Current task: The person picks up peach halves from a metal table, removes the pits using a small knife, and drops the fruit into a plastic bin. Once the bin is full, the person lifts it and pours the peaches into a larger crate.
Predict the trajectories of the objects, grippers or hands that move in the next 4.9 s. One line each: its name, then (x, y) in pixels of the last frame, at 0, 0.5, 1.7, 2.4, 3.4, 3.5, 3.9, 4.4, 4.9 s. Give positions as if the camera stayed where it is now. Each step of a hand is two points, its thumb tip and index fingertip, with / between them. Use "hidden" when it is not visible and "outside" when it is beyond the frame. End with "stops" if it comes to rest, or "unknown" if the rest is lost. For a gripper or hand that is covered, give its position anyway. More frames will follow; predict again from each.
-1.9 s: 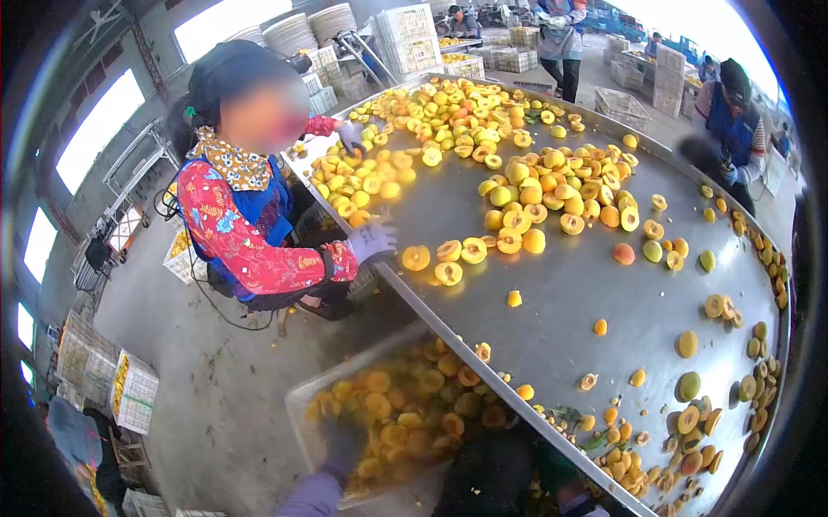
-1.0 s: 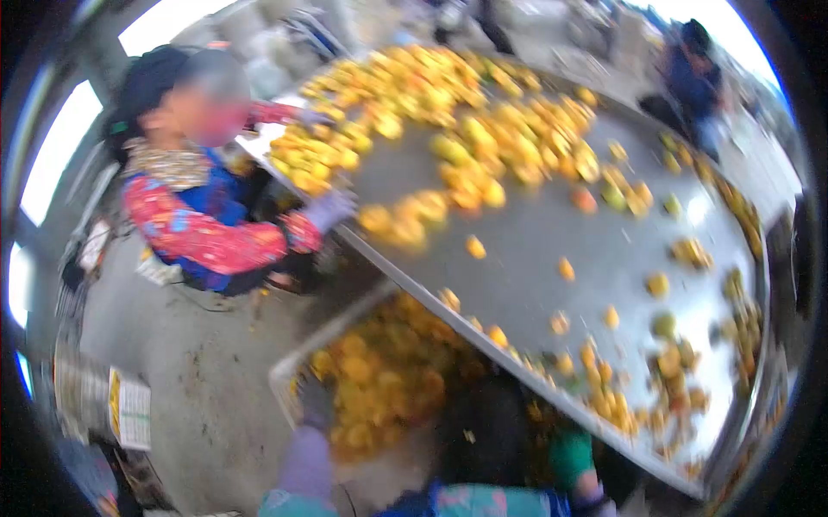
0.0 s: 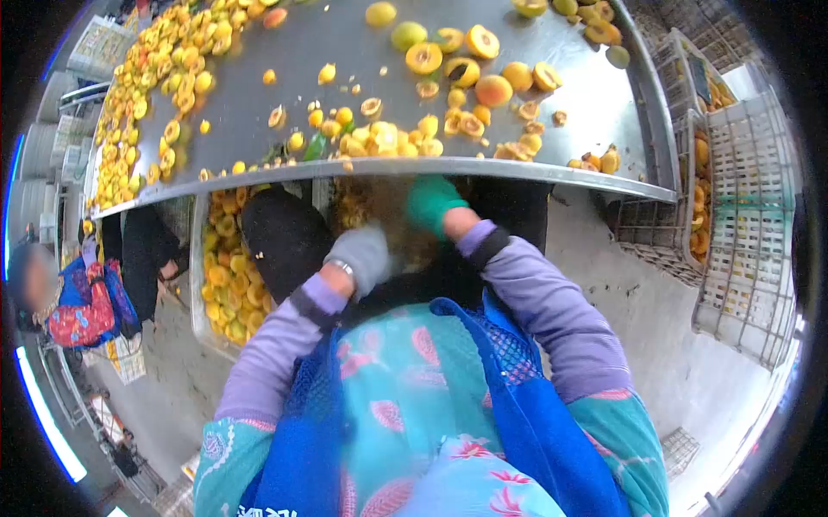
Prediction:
small knife: hidden hidden hidden hidden hidden hidden (337, 197) (398, 211) (442, 109)
yellow peach half: (423, 58) (423, 58) hidden (314, 160) (365, 147) (359, 145) (339, 150) hidden hidden
greenish peach half: (409, 36) (409, 36) (409, 36) (409, 36) (409, 36) (409, 36) (409, 36) (409, 36) (372, 54)
left hand: (385, 258)/(375, 255) (401, 214)/(395, 204) (440, 50)/(432, 42) (320, 167)/(313, 137) (344, 157)/(345, 127) (347, 129)/(357, 119) (330, 121)/(356, 131) (242, 135)/(236, 135) (372, 40)/(382, 30)
right hand: (411, 207)/(415, 205) (415, 215)/(420, 211) (494, 200)/(491, 171) (358, 194)/(376, 171) (356, 172)/(353, 208) (355, 185)/(354, 215) (354, 167)/(344, 216) (393, 193)/(386, 228) (438, 127)/(431, 127)

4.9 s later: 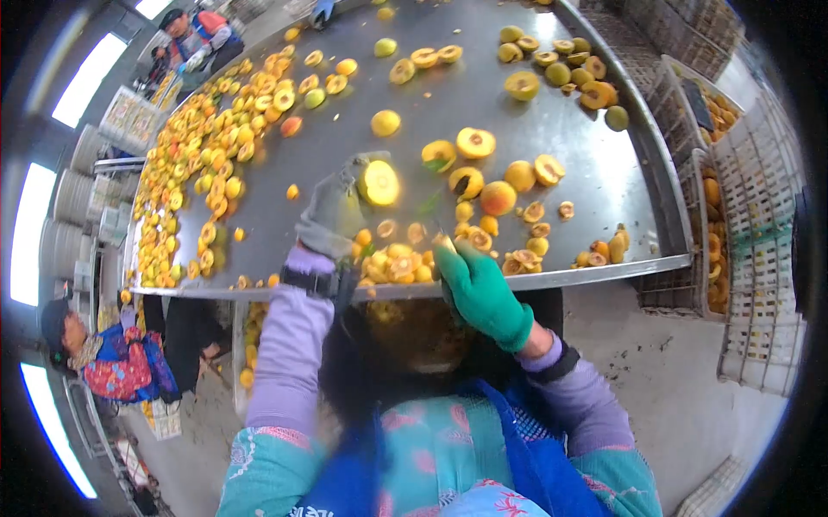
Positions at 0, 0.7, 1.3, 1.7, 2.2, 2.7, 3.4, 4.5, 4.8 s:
small knife: (444, 246) hidden hidden (373, 331) (325, 343) (381, 341) (571, 57) (457, 103) (396, 259)
greenish peach half: (379, 182) (402, 255) hidden hidden hidden (266, 358) hidden hidden hidden
yellow peach half: (424, 57) (424, 57) (424, 57) (424, 57) (424, 57) (424, 57) (424, 57) (398, 173) (361, 245)
large yellow-green peach half: (521, 85) (521, 85) (521, 85) (521, 85) (521, 85) (521, 85) (521, 85) (437, 160) (444, 152)
left hand: (375, 176)/(383, 161) (387, 244)/(404, 237) (399, 259)/(407, 232) (382, 271)/(393, 247) (343, 268)/(352, 253) (267, 355)/(255, 342) (403, 87)/(376, 71) (400, 179)/(396, 164) (341, 236)/(368, 216)
right hand: (440, 265)/(436, 262) (399, 299)/(391, 298) (389, 294)/(389, 325) (383, 302)/(382, 344) (332, 315)/(325, 350) (384, 325)/(385, 360) (562, 55)/(565, 64) (450, 109)/(463, 109) (390, 273)/(406, 265)

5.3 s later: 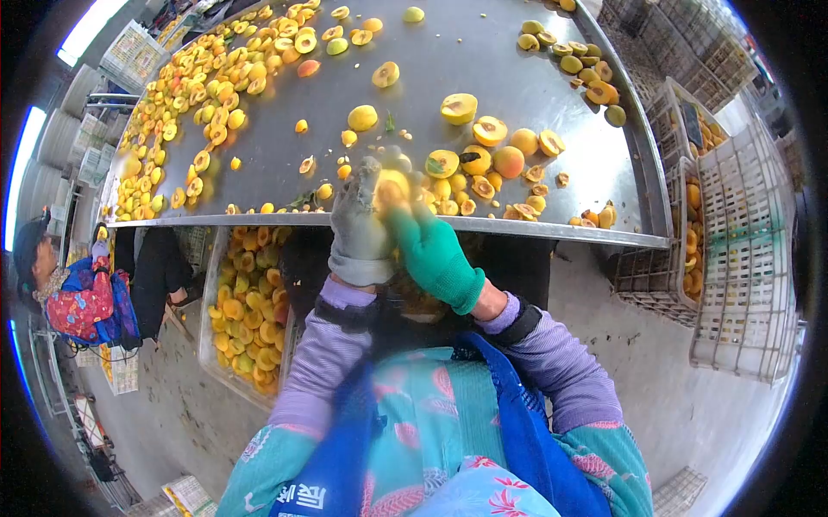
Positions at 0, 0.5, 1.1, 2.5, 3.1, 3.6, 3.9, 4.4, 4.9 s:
small knife: hidden hidden (384, 256) (410, 189) (401, 197) (391, 206) (385, 212) (399, 262) (402, 183)
yellow peach half: (362, 118) (362, 118) (362, 118) (362, 118) (362, 118) (362, 118) (362, 118) (362, 118) (365, 156)
yellow peach half: (475, 30) (475, 30) (475, 30) (380, 177) (391, 179) (407, 180) (417, 181) hidden hidden
left hand: (380, 170)/(391, 161) (404, 183)/(403, 176) (391, 204)/(401, 183) (373, 149)/(395, 150) (377, 148)/(403, 160) (395, 151)/(406, 157) (391, 156)/(409, 145) (312, 147)/(305, 138) (368, 158)/(368, 139)
right hand: (394, 220)/(396, 209) (397, 224)/(387, 242) (388, 228)/(380, 270) (410, 208)/(402, 197) (396, 230)/(398, 210) (390, 234)/(388, 206) (403, 196)/(382, 230) (401, 251)/(402, 288) (402, 204)/(396, 186)

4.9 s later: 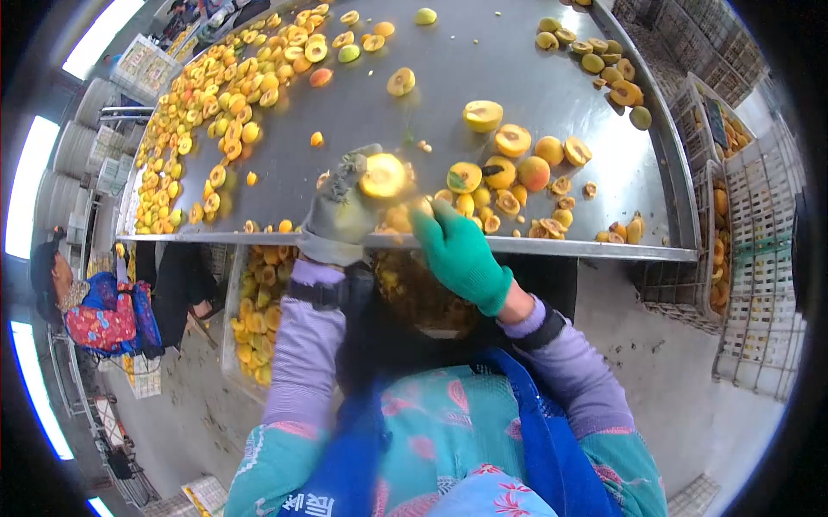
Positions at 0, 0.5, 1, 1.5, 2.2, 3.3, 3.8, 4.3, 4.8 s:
small knife: (422, 208) (411, 244) (400, 282) (443, 289) hidden (465, 274) (535, 223) (460, 217) hidden
yellow peach half: (463, 177) (463, 177) (463, 177) (463, 177) (454, 215) hidden hidden hidden hidden
yellow peach half: (382, 176) (422, 215) (411, 232) hidden hidden hidden hidden hidden hidden
yellow peach half: hidden hidden hidden hidden hidden hidden hidden (431, 196) (409, 230)
left hand: (385, 180)/(384, 158) (416, 188)/(431, 196) (398, 223)/(400, 208) (372, 183)/(368, 176) (446, 221)/(456, 202) (330, 187)/(317, 179) (498, 177)/(479, 141) (432, 203)/(426, 172) (405, 207)/(414, 196)
right hand: (422, 230)/(415, 212) (408, 265)/(407, 242) (408, 253)/(395, 296) (450, 261)/(438, 306) (447, 256)/(439, 236) (470, 245)/(455, 287) (548, 198)/(523, 231) (450, 227)/(456, 228) (432, 249)/(428, 237)

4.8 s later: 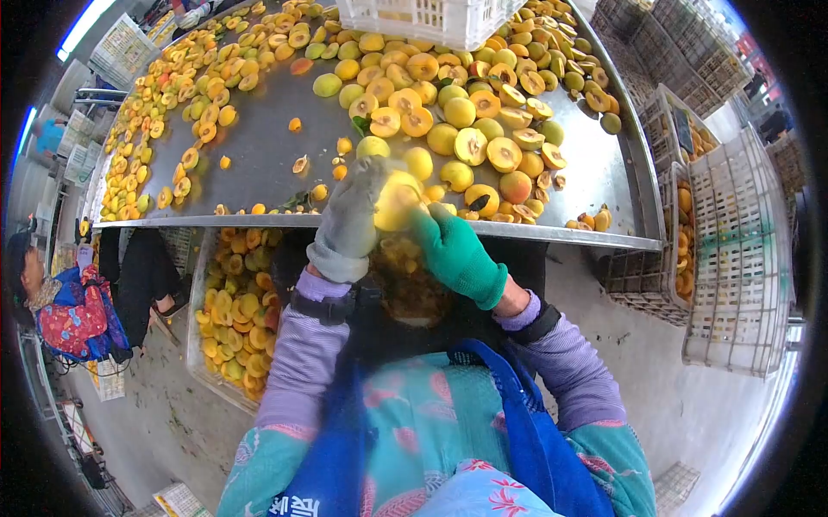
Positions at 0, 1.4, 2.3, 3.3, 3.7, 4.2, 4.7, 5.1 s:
yellow peach half: (397, 203) (412, 188) (403, 186) (403, 183) (399, 183) (399, 185) (410, 193) (424, 200)
left hand: (396, 179)/(403, 171) (406, 178)/(408, 164) (402, 181)/(405, 172) (398, 159)/(399, 162) (381, 154)/(396, 157) (388, 158)/(397, 159) (399, 166)/(408, 171) (419, 174)/(422, 180)
right hand: (417, 225)/(412, 214) (405, 199)/(388, 228) (398, 193)/(401, 235) (389, 219)/(388, 201) (401, 220)/(403, 197) (404, 215)/(400, 196) (395, 219)/(394, 221) (391, 224)/(389, 235)

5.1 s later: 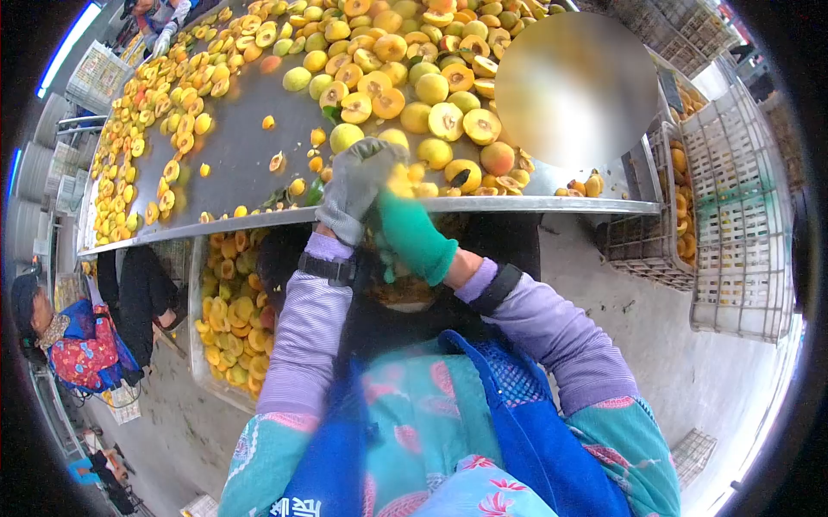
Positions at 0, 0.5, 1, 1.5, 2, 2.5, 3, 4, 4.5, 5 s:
greenish peach half: (347, 138) (347, 138) (347, 138) (347, 138) (347, 138) (349, 139) (349, 179) (377, 184) (387, 192) (385, 182)
left hand: (390, 155)/(395, 161) (404, 151)/(412, 155) (392, 173)/(394, 160) (209, 239)/(205, 242) (222, 247)/(218, 251) (332, 126)/(325, 122) (355, 173)/(349, 147) (367, 171)/(375, 163) (385, 169)/(391, 165) (374, 166)/(386, 161)
right hand: (366, 210)/(366, 221) (382, 175)/(384, 203) (368, 192)/(362, 232) (374, 244)/(379, 264) (355, 239)/(352, 231) (367, 247)/(376, 273) (378, 215)/(376, 198) (382, 215)/(373, 230) (385, 210)/(366, 243) (386, 192)/(368, 234)

